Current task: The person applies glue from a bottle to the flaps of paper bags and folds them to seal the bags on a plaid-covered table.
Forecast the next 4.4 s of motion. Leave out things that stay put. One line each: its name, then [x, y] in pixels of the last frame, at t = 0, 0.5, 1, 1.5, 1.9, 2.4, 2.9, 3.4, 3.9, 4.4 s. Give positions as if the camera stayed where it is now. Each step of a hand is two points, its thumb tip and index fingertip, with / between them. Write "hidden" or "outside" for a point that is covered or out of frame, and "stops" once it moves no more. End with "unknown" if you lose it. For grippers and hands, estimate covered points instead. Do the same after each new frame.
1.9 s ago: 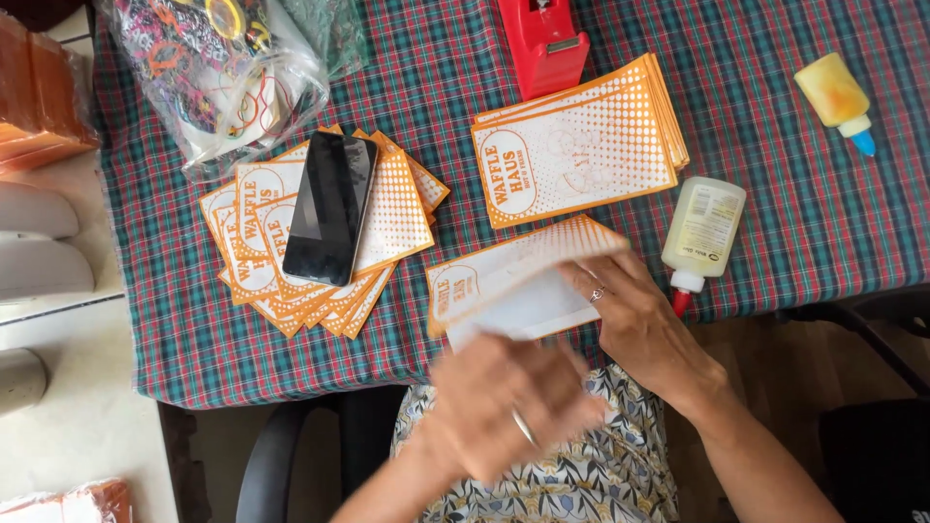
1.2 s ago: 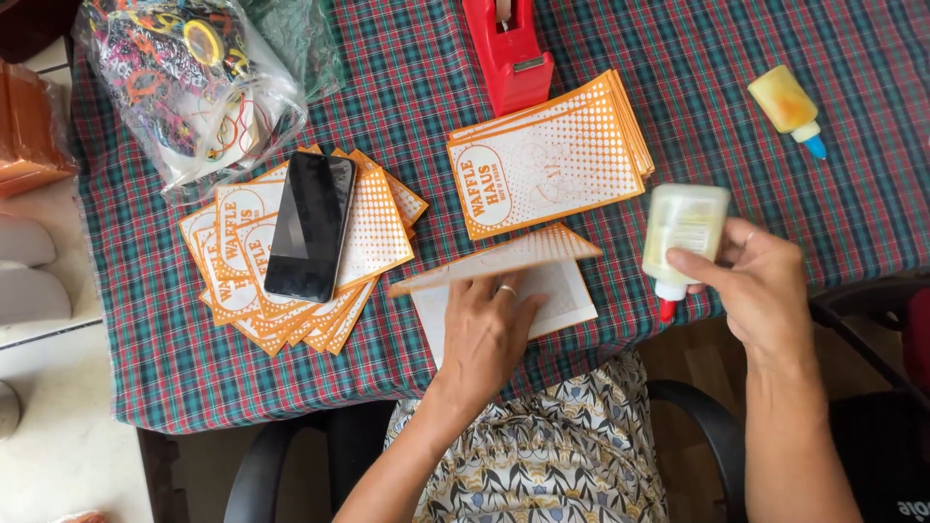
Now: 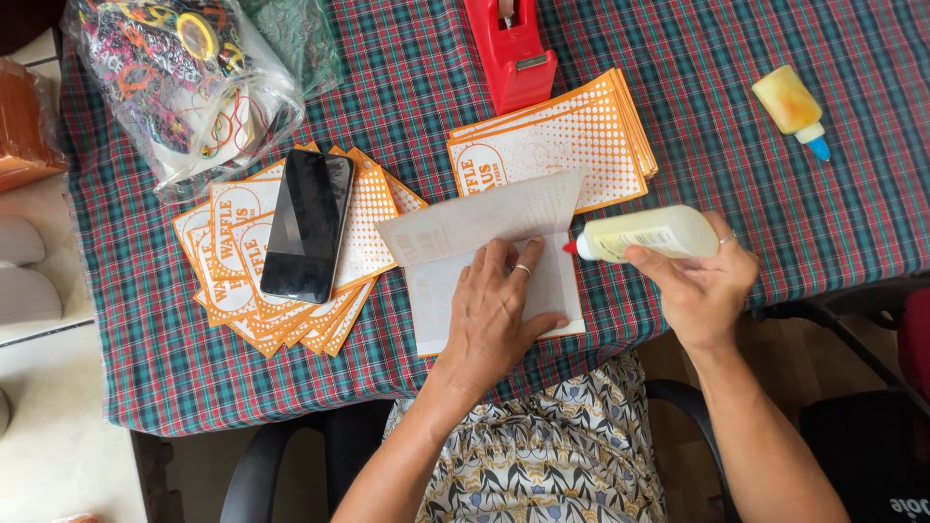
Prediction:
glue bottle with red nozzle: [647, 237] [661, 302] [542, 331] [637, 271] [657, 239] [671, 241] stops
black smartphone: [307, 227] [307, 227] [307, 227] [307, 227] [307, 227] [307, 227] [307, 227] [307, 227] [318, 226] [232, 196]
orange and white paper bag: [490, 276] [491, 269] [493, 265] [492, 275] [504, 291] [500, 291] [502, 293] [505, 290] [500, 306] [431, 248]
left hand: [558, 320]/[537, 241] [564, 315]/[538, 236] [526, 264]/[543, 261] [536, 293]/[534, 272] [527, 400]/[539, 403] [436, 357]/[454, 337] [451, 340]/[456, 333] [448, 291]/[453, 246] [358, 270]/[299, 244] [248, 249]/[168, 234]
right hand: [632, 251]/[659, 225] [646, 323]/[668, 293] [535, 342]/[551, 322] [633, 278]/[657, 236] [663, 230]/[686, 194] [577, 331]/[567, 321] [584, 335]/[567, 251] [584, 334]/[565, 240] [555, 360]/[503, 311] [484, 268]/[435, 256]

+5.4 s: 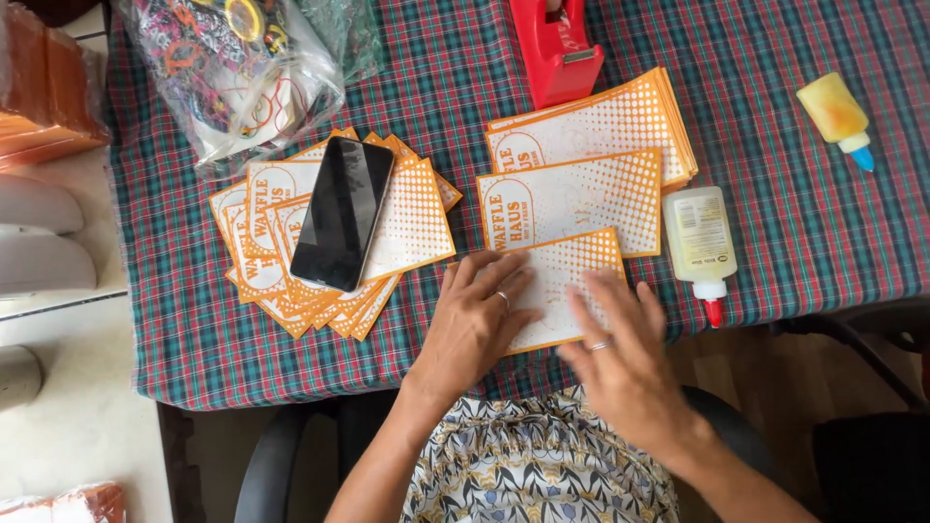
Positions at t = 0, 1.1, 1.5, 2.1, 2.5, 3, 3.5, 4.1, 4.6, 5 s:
glue bottle with red nozzle: [700, 241] [700, 241] [736, 241] [706, 269] [702, 245] [731, 302] [629, 331] [692, 283] [710, 246] [713, 242]
orange and white paper bag: [545, 292] [542, 297] [532, 290] [535, 285] [532, 279] [532, 274] [541, 274] [542, 278] [545, 295] [542, 293]
left hand: [534, 308]/[530, 271] [611, 359]/[614, 342] [590, 302]/[569, 261] [594, 300]/[579, 238] [598, 307]/[578, 235] [602, 306]/[581, 236] [585, 254]/[586, 268] [593, 295]/[592, 296] [528, 378]/[541, 372] [490, 360]/[504, 343]
right hand: [561, 348]/[570, 295] [696, 273]/[656, 259] [721, 261]/[741, 218] [685, 281]/[719, 258] [683, 259]/[718, 237] [710, 323]/[741, 294] [606, 350]/[625, 322] [689, 305]/[721, 244] [717, 237]/[738, 199] [619, 343]/[613, 330]

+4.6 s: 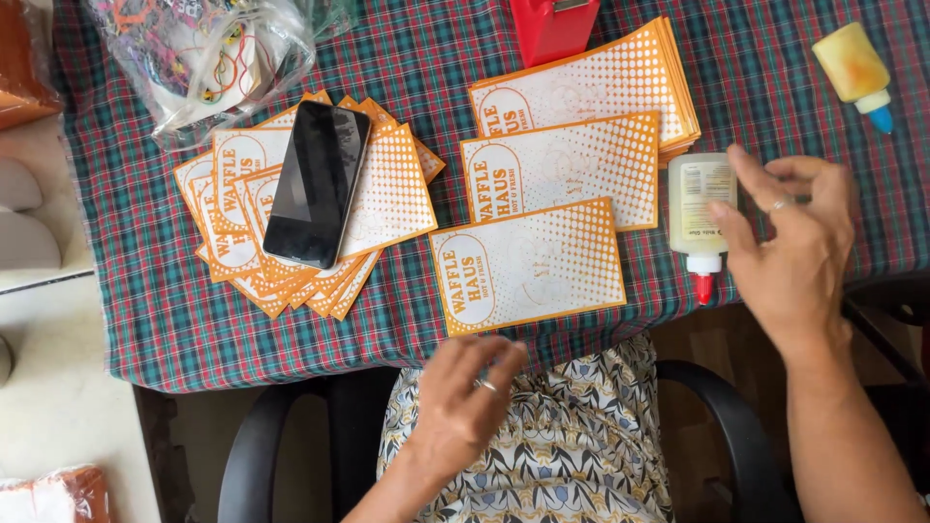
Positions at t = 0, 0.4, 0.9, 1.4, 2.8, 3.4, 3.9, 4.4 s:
black smartphone: [317, 185] [317, 185] [317, 185] [317, 185] [181, 164] [315, 188] stops
orange and white paper bag: [527, 266] [525, 264] [524, 264] [525, 266] [331, 203] [347, 201] stops
orange and white paper bag: [561, 170] [561, 170] [561, 170] [561, 170] [561, 170] [550, 252] [552, 270] [539, 250]
left hand: [510, 352]/[522, 346] [471, 334]/[485, 317] [476, 334]/[481, 316] [520, 278]/[529, 219] [251, 220]/[152, 217] [518, 266]/[530, 243] [540, 279]/[537, 258] [605, 342]/[596, 311]
right hand: [711, 203]/[734, 162] [605, 315]/[598, 302] [609, 306]/[595, 218] [612, 305]/[596, 201] [365, 284]/[349, 226] [529, 340]/[535, 278] [674, 277]/[642, 247] [610, 278]/[579, 272]

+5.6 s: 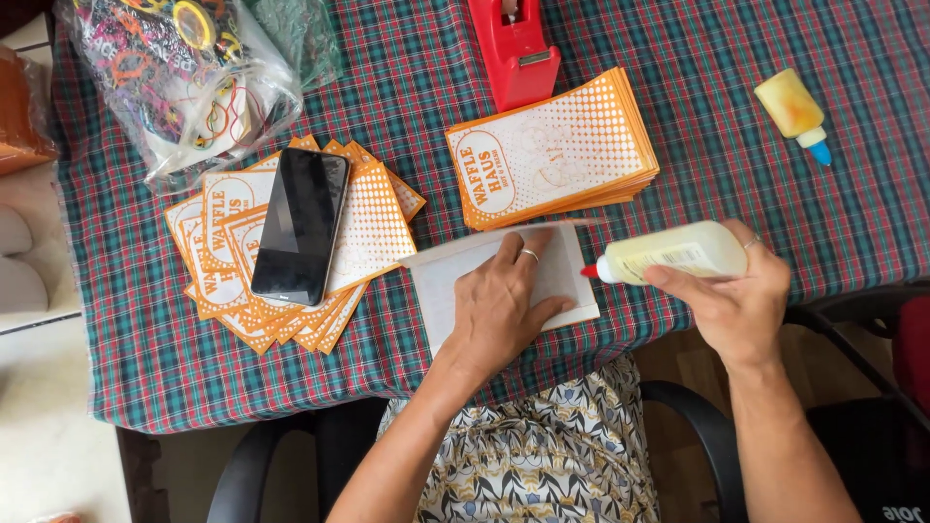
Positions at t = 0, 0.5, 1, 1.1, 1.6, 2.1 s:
glue bottle with red nozzle: [673, 256] [655, 225] [685, 287] [695, 294] [585, 320] [574, 300]
orange and white paper bag: [501, 283] [497, 266] [494, 266] [498, 265] [495, 251] [502, 247]
left hand: [572, 302]/[544, 235] [565, 305]/[542, 230] [567, 304]/[543, 231] [568, 305]/[544, 231] [526, 258]/[550, 240] [539, 268]/[541, 277]
right hand: [650, 271]/[682, 244] [632, 237]/[666, 211] [668, 306]/[696, 281] [673, 310]/[701, 287] [572, 334]/[592, 308] [575, 317]/[587, 275]

